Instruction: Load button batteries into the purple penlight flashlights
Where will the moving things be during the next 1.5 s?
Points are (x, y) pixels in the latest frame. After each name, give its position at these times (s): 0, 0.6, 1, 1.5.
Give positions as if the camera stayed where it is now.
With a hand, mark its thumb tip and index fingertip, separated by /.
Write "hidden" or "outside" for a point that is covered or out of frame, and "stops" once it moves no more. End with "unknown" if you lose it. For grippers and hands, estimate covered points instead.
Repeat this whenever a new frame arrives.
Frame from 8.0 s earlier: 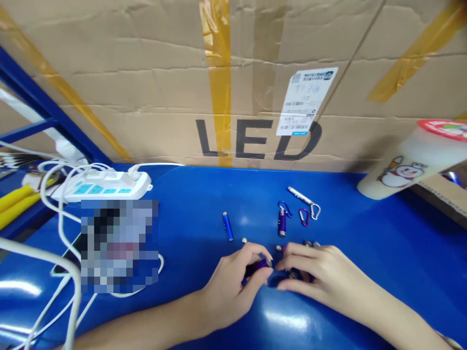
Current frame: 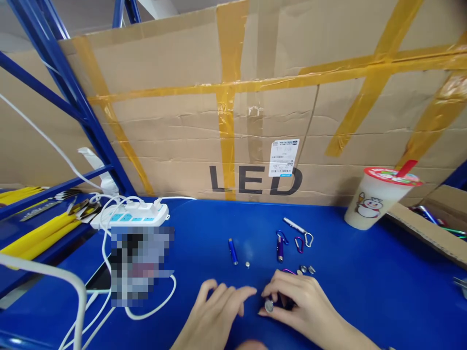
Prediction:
purple penlight body: hidden hidden (256, 294) (243, 255)
silver button battery: (269, 305) (276, 291) (272, 291) (274, 285)
left hand: (266, 341)/(258, 295) (272, 309)/(271, 261) (277, 299)/(268, 305) (254, 255)/(252, 261)
right hand: (261, 308)/(263, 299) (268, 288)/(264, 279) (266, 300)/(261, 282) (274, 277)/(270, 270)

